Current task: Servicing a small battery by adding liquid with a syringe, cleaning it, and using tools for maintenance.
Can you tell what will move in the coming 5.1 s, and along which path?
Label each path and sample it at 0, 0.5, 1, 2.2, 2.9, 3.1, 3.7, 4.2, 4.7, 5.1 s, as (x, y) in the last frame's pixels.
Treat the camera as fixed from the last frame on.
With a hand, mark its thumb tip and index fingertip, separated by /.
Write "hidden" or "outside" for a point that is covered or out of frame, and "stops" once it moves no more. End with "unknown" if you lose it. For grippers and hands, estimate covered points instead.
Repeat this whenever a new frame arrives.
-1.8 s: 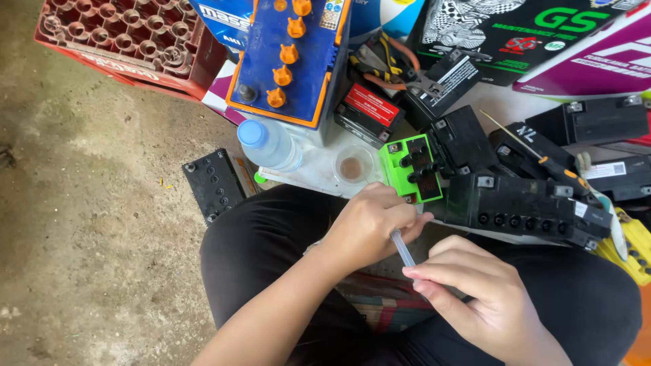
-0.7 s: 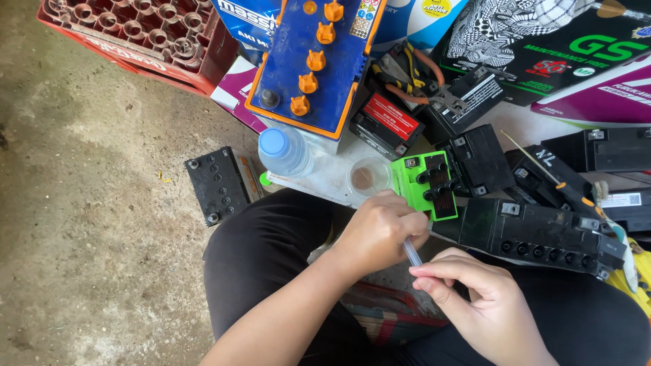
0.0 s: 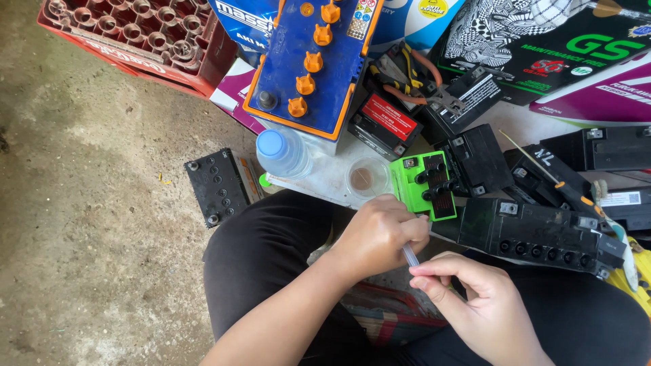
clear plastic syringe: (408, 251) (408, 252) (408, 251) (608, 244) (576, 211) (567, 209) (534, 215) (529, 211) (527, 219) (527, 223)
left hand: (426, 225)/(406, 240) (431, 225)/(405, 244) (428, 231)/(419, 232) (456, 255)/(466, 187) (488, 158)/(510, 116) (495, 159)/(511, 128) (498, 203)/(530, 185) (508, 239)/(532, 223) (508, 238)/(529, 232) (510, 245)/(525, 234)
right hand: (418, 290)/(416, 276) (414, 284)/(412, 268) (410, 269)/(418, 249) outside (610, 198)/(604, 163) (596, 197)/(592, 165) (553, 218)/(558, 183) (535, 223)/(536, 184) (531, 227)/(520, 206) (531, 230)/(523, 208)

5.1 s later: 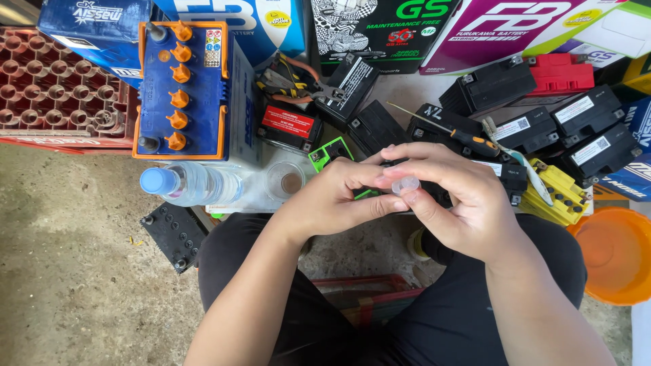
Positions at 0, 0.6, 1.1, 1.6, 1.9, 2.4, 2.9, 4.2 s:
clear plastic syringe: (403, 187) (407, 183) (409, 178) (412, 173) (416, 171) (417, 173) (417, 185) (318, 255)
left hand: (399, 210)/(409, 197) (399, 205)/(411, 188) (403, 201)/(419, 180) (404, 202)/(419, 185) (405, 204)/(422, 183) (406, 203)/(420, 186) (403, 208)/(417, 192) (304, 255)/(306, 218)
right hand: (405, 193)/(391, 175) (403, 190)/(404, 175) (408, 179)/(414, 165) (413, 166)/(416, 153) (420, 159)/(422, 146) (425, 154)/(429, 142) (422, 185)/(427, 165) (323, 304)/(310, 235)

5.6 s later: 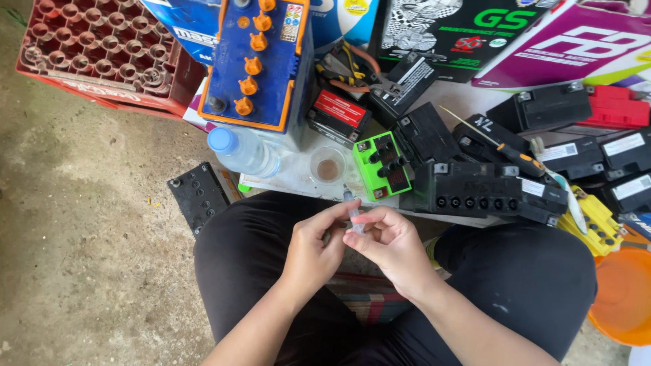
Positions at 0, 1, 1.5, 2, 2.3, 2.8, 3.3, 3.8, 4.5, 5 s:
clear plastic syringe: (355, 217) (338, 189) (353, 151) (379, 176) (398, 195) (436, 234) (363, 187) (393, 187) stops
white checkered cloth: hidden outside outside outside outside (513, 274) (632, 233) (461, 187) (491, 204) (479, 207)
black battery with six filler holes: (474, 190) (474, 190) (474, 190) (474, 190) (474, 190) (474, 190) (474, 190) (460, 179) (466, 185) (465, 183)
left hand: (335, 229)/(358, 202) (337, 195)/(334, 194) (357, 172)/(368, 143) outside outside (496, 282)/(506, 251) (411, 205)/(408, 155) (429, 218)/(430, 148) (429, 221)/(436, 154) (430, 219)/(437, 153)
right hand: (340, 240)/(349, 220) (452, 235)/(462, 222) (557, 149)/(598, 116) (543, 155)/(584, 122) (580, 160)/(624, 135) (504, 266)/(637, 224) (625, 235)/outside (454, 215)/(466, 160) (489, 217)/(499, 184) (486, 221)/(493, 188)

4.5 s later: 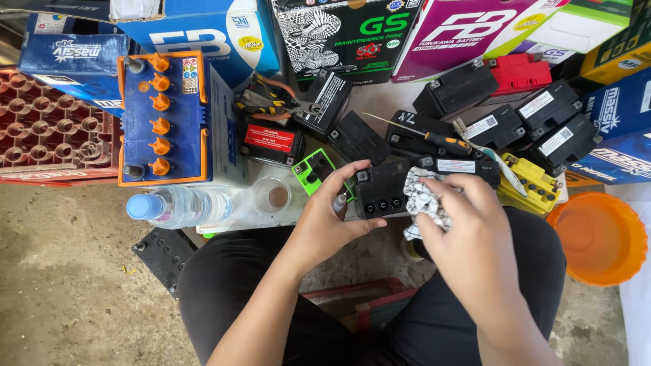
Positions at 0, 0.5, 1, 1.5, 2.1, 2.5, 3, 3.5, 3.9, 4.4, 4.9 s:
white checkered cloth: (425, 201) (417, 206) (417, 200) (417, 190) (425, 184) (405, 208) (399, 203) (428, 215) (418, 214) (412, 212) (414, 206)
right hand: (425, 214)/(425, 181) (424, 218)/(422, 186) (421, 213)/(424, 184) (424, 186)/(428, 164) (429, 180)/(435, 154) (411, 230)/(399, 194) (407, 222)/(401, 183) (436, 227)/(437, 183) (422, 230)/(414, 195) (418, 226)/(413, 188) (417, 222)/(418, 183)

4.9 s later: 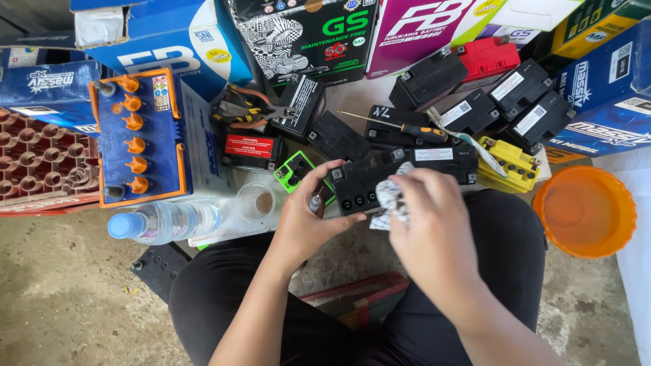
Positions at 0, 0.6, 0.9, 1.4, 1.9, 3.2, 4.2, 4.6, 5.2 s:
clear plastic syringe: (315, 203) (312, 205) (308, 202) (307, 203) (294, 184) hidden (249, 200) (273, 199) (295, 191)
white checkered cloth: (392, 200) (496, 165) (459, 157) (386, 241) (405, 65) (287, 12) hidden hidden hidden
black three-plug cap strip: hidden hidden hidden hidden hidden (310, 181) (315, 187) (343, 206) (360, 203)
left hand: (359, 223)/(343, 164) (358, 225)/(344, 164) (344, 201)/(342, 164) (342, 203)/(343, 164) (312, 167)/(325, 163) (303, 189)/(287, 159) (298, 205)/(302, 179) (315, 207)/(325, 185) (339, 209)/(333, 165)
right hand: (396, 216)/(393, 178) (527, 145)/(528, 122) (494, 151)/(487, 126) (406, 254)/(371, 225) (438, 61)/(422, 38) (413, 140)/(430, 108) (358, 182)/(355, 145) (358, 211)/(352, 189) (379, 211)/(372, 192)

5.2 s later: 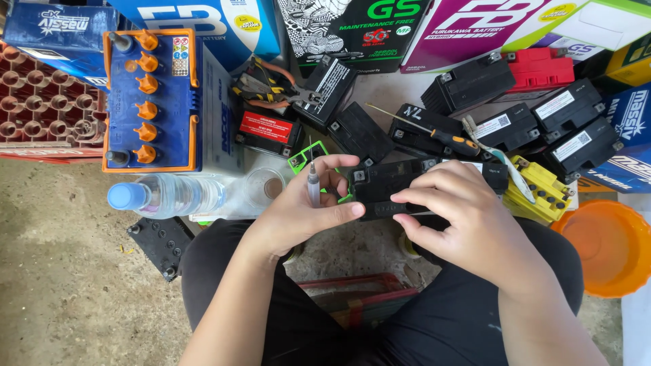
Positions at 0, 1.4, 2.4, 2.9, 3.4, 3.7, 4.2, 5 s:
clear plastic syringe: (313, 187) (332, 185) (336, 189) (337, 189) (334, 189) (289, 167) (316, 175) (302, 181)
black three-plug cap strip: (308, 164) (308, 164) (308, 164) (308, 164) (308, 164) (308, 164) (310, 168) (362, 173)
left hand: (357, 214)/(356, 165) (373, 215)/(368, 163) (373, 211)/(372, 167) (373, 207)/(366, 164) (372, 212)/(365, 169) (323, 170)/(309, 144) (316, 184)/(307, 147) (349, 187)/(355, 172)
right hand: (401, 221)/(397, 201) (400, 206)/(407, 160) (394, 211)/(411, 148) (395, 205)/(417, 137) (396, 209)/(429, 136) (384, 212)/(435, 133) (415, 190)/(463, 129) (367, 217)/(392, 170)

